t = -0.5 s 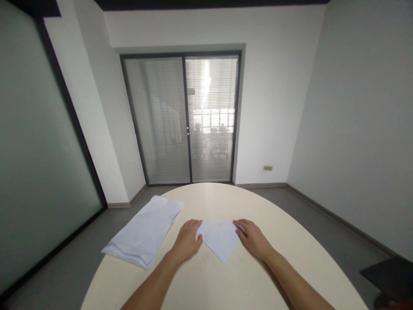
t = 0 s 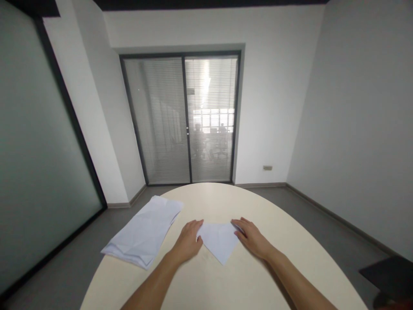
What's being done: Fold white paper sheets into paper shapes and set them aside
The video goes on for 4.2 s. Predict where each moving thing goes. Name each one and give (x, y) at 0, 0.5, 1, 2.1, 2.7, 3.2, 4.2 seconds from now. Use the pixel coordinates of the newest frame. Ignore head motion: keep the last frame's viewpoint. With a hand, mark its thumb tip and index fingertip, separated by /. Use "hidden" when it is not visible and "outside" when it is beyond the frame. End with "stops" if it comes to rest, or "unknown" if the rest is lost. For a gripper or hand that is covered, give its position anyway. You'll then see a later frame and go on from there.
left hand: (198, 238)/(203, 222) (198, 239)/(207, 225) (198, 239)/(206, 220) (201, 238)/(207, 239) (206, 241)/(209, 237) (207, 239)/(209, 236) (209, 242)/(214, 236)
right hand: (236, 232)/(231, 222) (237, 232)/(231, 221) (238, 233)/(232, 225) (240, 235)/(230, 233) (239, 232)/(233, 231) (232, 237)/(228, 229) (225, 255)/(220, 231)

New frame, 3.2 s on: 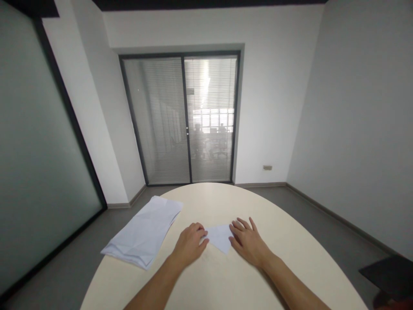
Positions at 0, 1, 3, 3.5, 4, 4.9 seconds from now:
small folded white paper: (220, 237) (219, 239) (221, 239) (220, 235) (219, 226) (217, 226)
left hand: (207, 239)/(209, 236) (209, 243)/(214, 237) (214, 244)/(217, 244) (208, 237)/(213, 238) (203, 229)/(205, 226) (198, 231)/(200, 231)
right hand: (232, 237)/(228, 229) (225, 255)/(220, 231) (228, 254)/(219, 239) (223, 245)/(220, 234) (235, 229)/(230, 222) (239, 229)/(234, 220)

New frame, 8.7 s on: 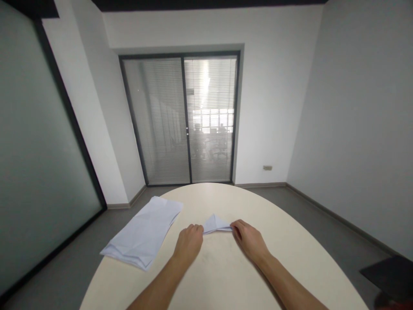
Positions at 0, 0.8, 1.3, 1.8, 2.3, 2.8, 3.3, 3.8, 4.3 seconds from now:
small folded white paper: (216, 225) (218, 226) (218, 228) (218, 229) (217, 231) (219, 236) (217, 232) (218, 231) (217, 236)
left hand: (199, 232)/(201, 234) (203, 234)/(204, 233) (203, 231)/(203, 233) (202, 230)/(205, 228) (202, 231)/(207, 227) (210, 239)/(213, 230) (214, 248)/(220, 242) (214, 246)/(218, 245) (212, 248)/(217, 239)
right hand: (234, 227)/(231, 229) (236, 227)/(229, 226) (236, 225)/(230, 223) (236, 225)/(229, 223) (234, 226)/(227, 223) (231, 230)/(222, 227) (223, 247)/(218, 250) (223, 255)/(215, 251) (225, 251)/(218, 251)

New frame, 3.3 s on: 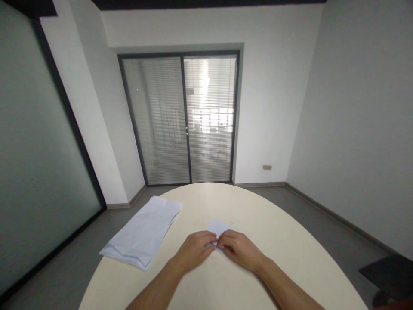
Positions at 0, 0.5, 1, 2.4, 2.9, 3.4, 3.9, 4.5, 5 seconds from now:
small folded white paper: (217, 232) (217, 231) (216, 235) (220, 246) (221, 254) (221, 255) (221, 254) (215, 240) (214, 238)
left hand: (213, 248)/(220, 242) (213, 246)/(217, 245) (212, 248)/(216, 239) (215, 259)/(222, 248) (215, 261)/(219, 255) (216, 261)/(218, 254) (216, 259)/(219, 250) (209, 243)/(210, 236) (209, 241)/(211, 236)
right hand: (223, 247)/(218, 250) (222, 255)/(214, 251) (225, 251)/(218, 251) (222, 246)/(216, 236) (223, 256)/(216, 233) (222, 255)/(216, 234) (222, 250)/(216, 235) (222, 253)/(214, 237) (222, 253)/(214, 238)

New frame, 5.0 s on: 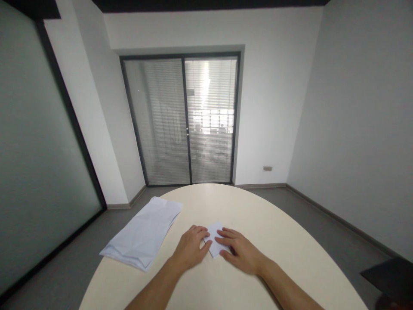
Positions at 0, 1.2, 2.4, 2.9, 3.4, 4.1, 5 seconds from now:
left hand: (210, 242)/(212, 237) (211, 243)/(215, 239) (204, 235)/(207, 235) (202, 234)/(207, 231) (202, 235)/(206, 231) (204, 241)/(215, 235) (208, 242)/(216, 237)
right hand: (222, 254)/(214, 239) (222, 248)/(214, 239) (230, 234)/(223, 225) (228, 235)/(220, 227) (228, 235)/(220, 228) (225, 238)/(218, 233) (223, 250)/(217, 234)

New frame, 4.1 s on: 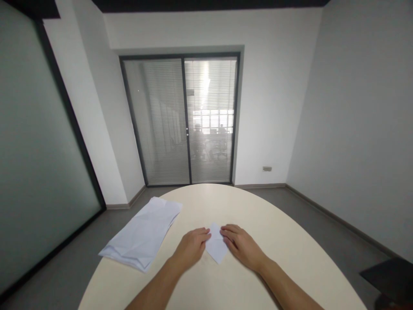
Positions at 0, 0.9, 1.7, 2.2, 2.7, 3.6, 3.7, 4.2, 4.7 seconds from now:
right hand: (225, 238)/(217, 233) (223, 250)/(217, 234) (223, 248)/(218, 232) (224, 248)/(218, 234) (225, 242)/(221, 230) (228, 233)/(225, 231) (228, 232)/(225, 231) (228, 230)/(227, 230) (232, 236)/(222, 231)

